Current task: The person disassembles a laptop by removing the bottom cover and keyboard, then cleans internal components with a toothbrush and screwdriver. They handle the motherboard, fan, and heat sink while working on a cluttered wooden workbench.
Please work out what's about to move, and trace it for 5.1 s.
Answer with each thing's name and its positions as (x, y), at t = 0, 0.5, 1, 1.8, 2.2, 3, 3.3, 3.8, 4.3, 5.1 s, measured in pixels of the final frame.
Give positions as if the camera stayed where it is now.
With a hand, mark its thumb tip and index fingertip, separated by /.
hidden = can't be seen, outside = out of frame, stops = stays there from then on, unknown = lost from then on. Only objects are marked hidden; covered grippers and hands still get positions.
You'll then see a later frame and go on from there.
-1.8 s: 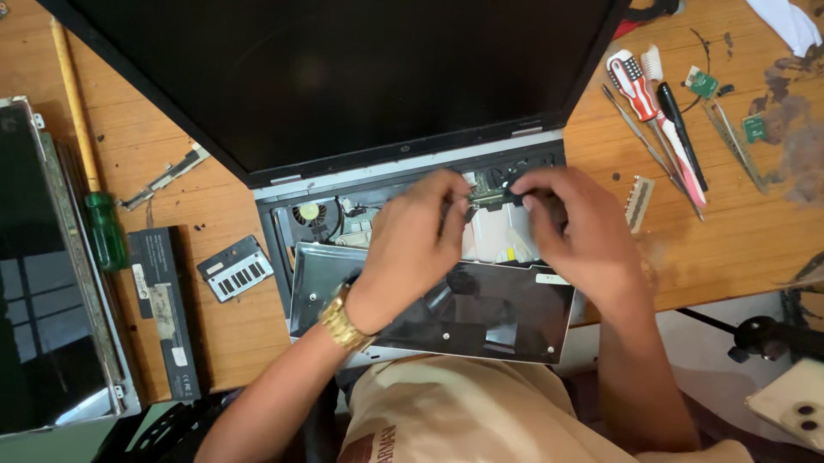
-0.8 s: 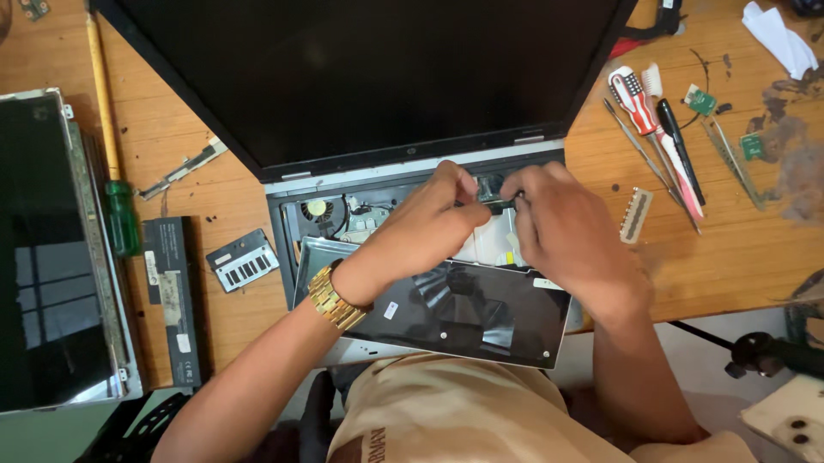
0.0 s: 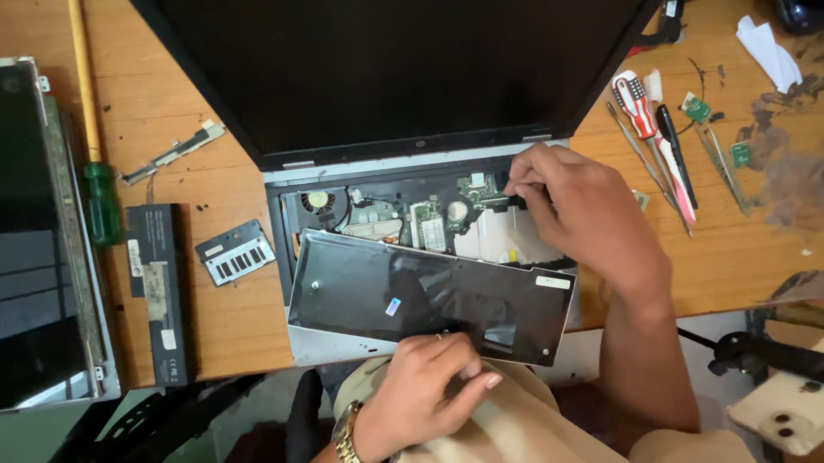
pink and white toothbrush: (668, 149) (668, 149) (668, 149) (668, 149) (668, 149) (668, 149) (668, 149) (668, 149) (665, 141) (586, 224)
left hand: (496, 379)/(466, 378) (501, 369)/(471, 365) (501, 364)/(475, 357) (476, 236)/(474, 234) (489, 196)/(492, 190) (474, 194)/(486, 192) (479, 193)/(486, 193) (491, 188)/(493, 188) (495, 186)/(498, 186) (475, 285)/(470, 257)
right hand: (522, 185)/(524, 176) (525, 207)/(517, 186) (522, 200)/(518, 189) (566, 180)/(574, 168) (555, 197)/(563, 182) (527, 195)/(526, 183) (510, 199)/(511, 190) (687, 170)/(694, 169) (661, 156)/(680, 158) (604, 231)/(607, 221)

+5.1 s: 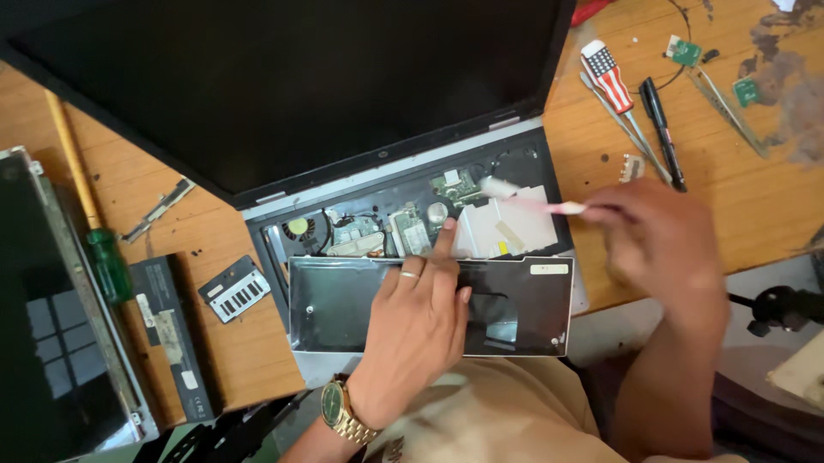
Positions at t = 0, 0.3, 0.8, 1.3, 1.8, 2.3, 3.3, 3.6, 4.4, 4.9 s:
pink and white toothbrush: (573, 208) (542, 213) (566, 186) (541, 182) (562, 173) (543, 180) (545, 180) (554, 174) (550, 177) (557, 173)
left hand: (463, 293)/(452, 265) (461, 289)/(451, 270) (460, 289)/(453, 274) (460, 291)/(453, 275) (458, 291)/(451, 277) (459, 289)/(451, 278) stops
right hand: (596, 212)/(598, 201) (560, 217)/(560, 203) (576, 176)/(574, 169) (557, 171)/(556, 170) (570, 159)/(564, 156) (556, 170)/(556, 167) (557, 167)/(557, 163) (557, 161)/(565, 153) (560, 161)/(602, 142) (566, 152)/(612, 133)

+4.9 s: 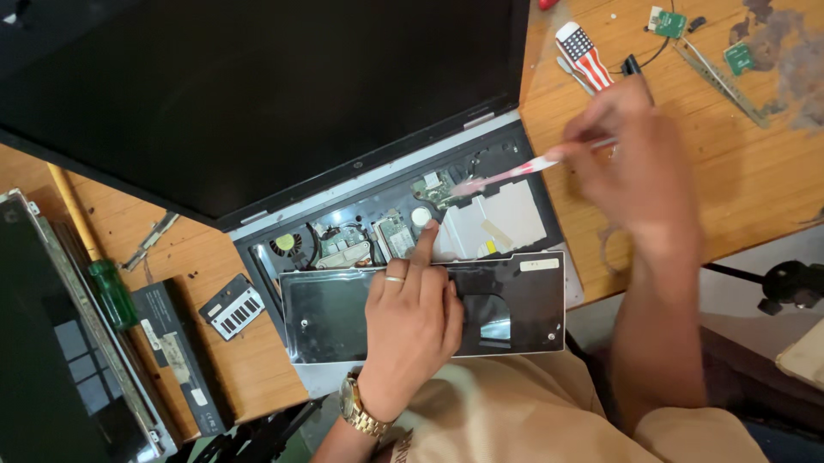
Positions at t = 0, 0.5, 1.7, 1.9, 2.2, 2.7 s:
pink and white toothbrush: (541, 162) (541, 163) (639, 139) stops
left hand: (450, 288)/(441, 282) (449, 289)/(443, 281) (455, 202)/(452, 198) (451, 201)/(450, 198) (448, 201)/(447, 200) (448, 193)/(448, 191)
right hand: (550, 139)/(595, 116) (550, 149)/(583, 123) (607, 125)/(619, 124) (607, 126)/(618, 125) (607, 124)/(618, 125) (648, 112)/(647, 103)

